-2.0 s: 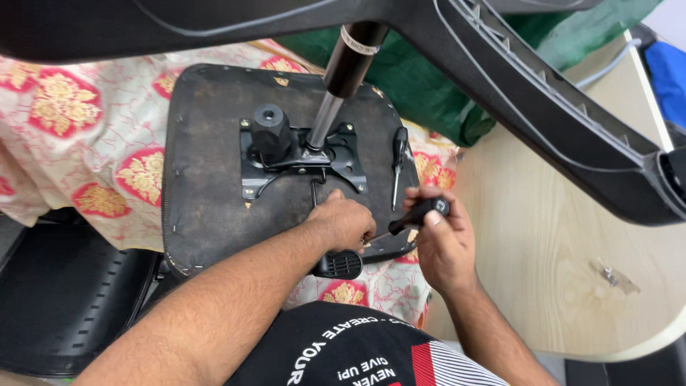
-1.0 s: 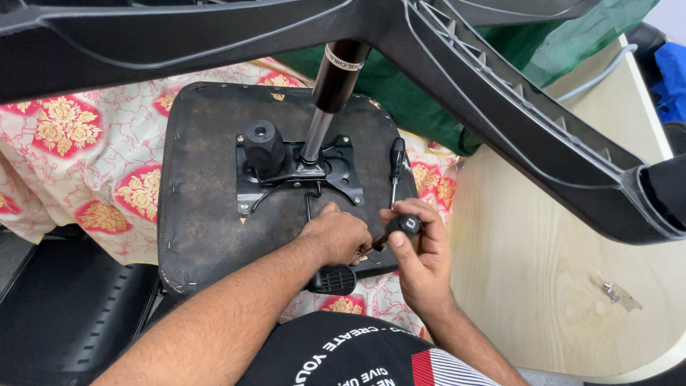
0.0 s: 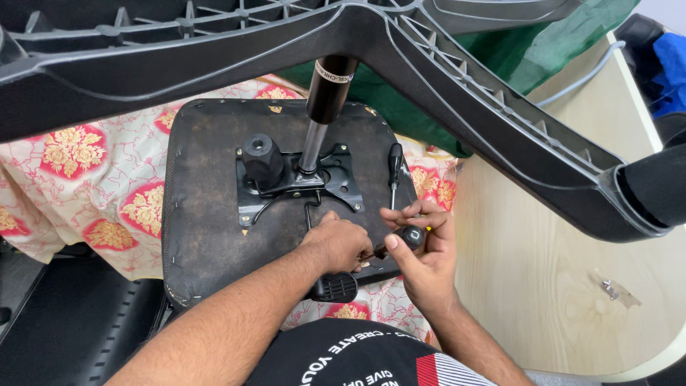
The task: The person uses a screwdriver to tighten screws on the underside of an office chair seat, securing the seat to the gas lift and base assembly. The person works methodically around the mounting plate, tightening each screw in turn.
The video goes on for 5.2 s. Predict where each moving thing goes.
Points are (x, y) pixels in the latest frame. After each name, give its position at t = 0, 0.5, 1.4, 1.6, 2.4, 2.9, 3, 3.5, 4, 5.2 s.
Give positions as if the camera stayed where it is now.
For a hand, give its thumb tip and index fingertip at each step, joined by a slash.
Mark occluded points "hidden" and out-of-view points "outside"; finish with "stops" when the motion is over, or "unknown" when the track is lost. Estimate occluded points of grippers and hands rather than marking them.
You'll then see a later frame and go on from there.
large black-handled screwdriver: (399, 242) (395, 244) (387, 240) (397, 232) (391, 247) (396, 242) (394, 238) (392, 232) (384, 232) (381, 249)
right hand: (393, 238)/(409, 219) (388, 238)/(404, 223) (394, 234)/(397, 218) (397, 214)/(410, 198) (386, 248)/(396, 228) (393, 235)/(410, 216) (395, 230)/(405, 207) (397, 227)/(407, 202) (393, 234)/(396, 205) (386, 256)/(391, 227)

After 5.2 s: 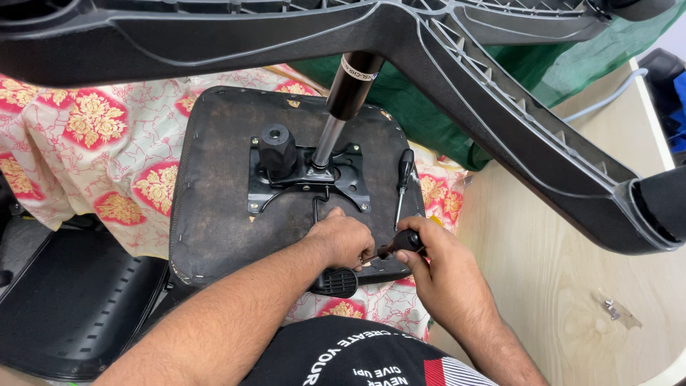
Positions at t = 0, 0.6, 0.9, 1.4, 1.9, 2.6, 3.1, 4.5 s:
large black-handled screwdriver: (394, 244) (396, 251) (397, 233) (391, 237) (389, 235) (379, 228) (317, 238) (313, 234)
small metal screw: (361, 263) (360, 259) (363, 258) (362, 257) (361, 257) (338, 266) stops
left hand: (357, 274)/(361, 265) (354, 269)/(355, 262) (356, 272)/(358, 261) (356, 267)/(359, 259) (358, 271)/(358, 259) (355, 253)/(363, 248) (251, 162)/(259, 154) (146, 173)/(154, 166)
right hand: (399, 252)/(406, 225) (399, 265)/(398, 240) (398, 232)/(411, 215) (391, 242)/(396, 226) (386, 244)/(398, 217) (371, 232)/(381, 210) (316, 248)/(306, 224) (308, 241)/(304, 220)

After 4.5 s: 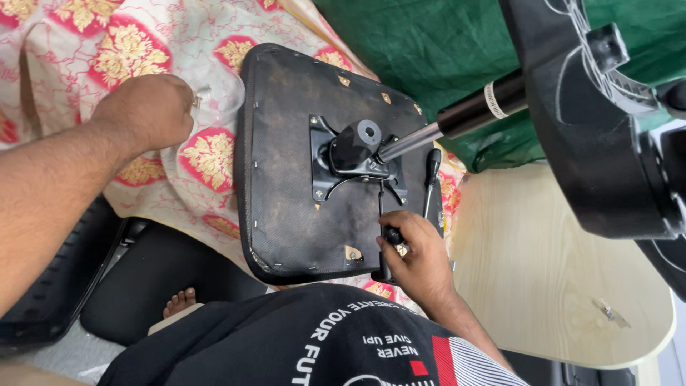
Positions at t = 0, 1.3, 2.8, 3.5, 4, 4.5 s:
large black-handled screwdriver: (391, 236) (393, 232) (491, 268) (506, 281) (504, 273) (508, 268)
small metal screw: (197, 102) hidden (392, 242) (447, 243) (441, 248) (437, 247)
left hand: (177, 118)/(182, 109) (204, 78)/(202, 79) (392, 244)/(395, 236) (445, 244)/(451, 239) (433, 250)/(437, 248) (429, 256)/(431, 251)
right hand: (381, 240)/(385, 222) (385, 239)/(389, 220) (495, 268)/(518, 263) (508, 280)/(532, 277) (504, 273)/(527, 271) (513, 270)/(544, 263)

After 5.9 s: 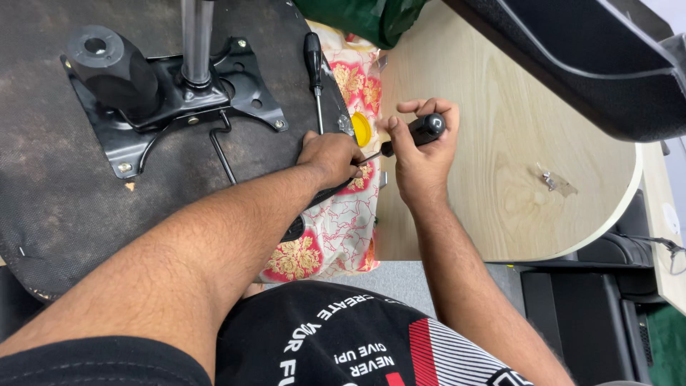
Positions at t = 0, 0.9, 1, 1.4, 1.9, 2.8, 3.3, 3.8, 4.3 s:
large black-handled screwdriver: (403, 140) (389, 133) (391, 131) (385, 137) (395, 143) (390, 158) (394, 148) stops
right hand: (393, 117)/(422, 109) (410, 125)/(409, 93) (406, 122)/(412, 98) (409, 131)/(398, 101) (404, 125)/(424, 115) (395, 166)/(402, 141) (410, 157)/(413, 135) (406, 152)/(414, 129) (404, 141)/(419, 131)

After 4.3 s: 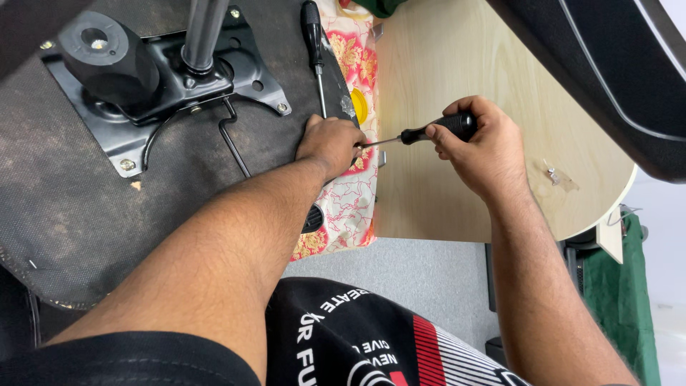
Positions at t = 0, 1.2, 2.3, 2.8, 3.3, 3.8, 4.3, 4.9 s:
large black-handled screwdriver: (422, 133) (420, 129) (434, 133) (442, 126) (454, 136) (270, 44) outside outside
black office chair seat with wheeled base: (197, 64) (197, 64) (197, 64) (197, 64) (197, 64) (202, 83) (145, 46) outside
left hand: (359, 152)/(364, 145) (361, 152)/(366, 145) (364, 155)/(368, 152) (364, 155)/(368, 150) (365, 165)/(370, 136) (13, 233)/outside outside outside
right hand: (433, 128)/(448, 118) (431, 132)/(441, 111) (451, 137)/(458, 117) (452, 124)/(483, 100) (438, 111)/(471, 92) (256, 30)/outside outside outside

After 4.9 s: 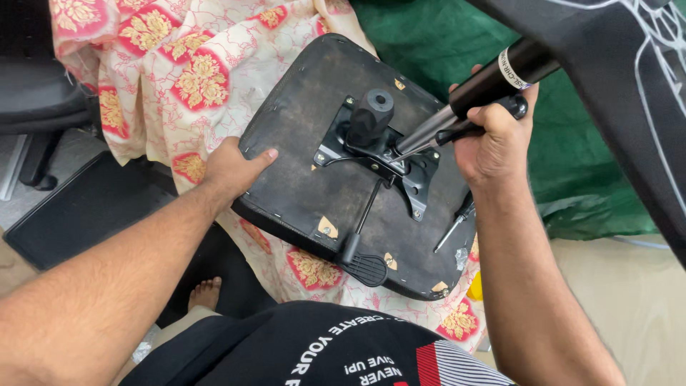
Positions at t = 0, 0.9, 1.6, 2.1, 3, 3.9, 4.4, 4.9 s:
large black-handled screwdriver: (461, 130) (473, 171) (533, 285) (485, 304) (513, 355) (501, 352) stops
black office chair seat with wheeled base: (401, 150) (395, 163) (392, 179) stops
left hand: (272, 155)/(247, 144) (303, 168)/(284, 134) (385, 254)/(391, 249) (373, 265)/(375, 267) (418, 337)/(428, 316) (423, 329)/(422, 318) stops
right hand: (476, 115)/(512, 59) (480, 152)/(514, 102) (553, 301)/(598, 281) (492, 309)/(533, 300) (522, 367)/(567, 354) (500, 353)/(542, 341) (499, 351)/(543, 337) (499, 344)/(546, 330)

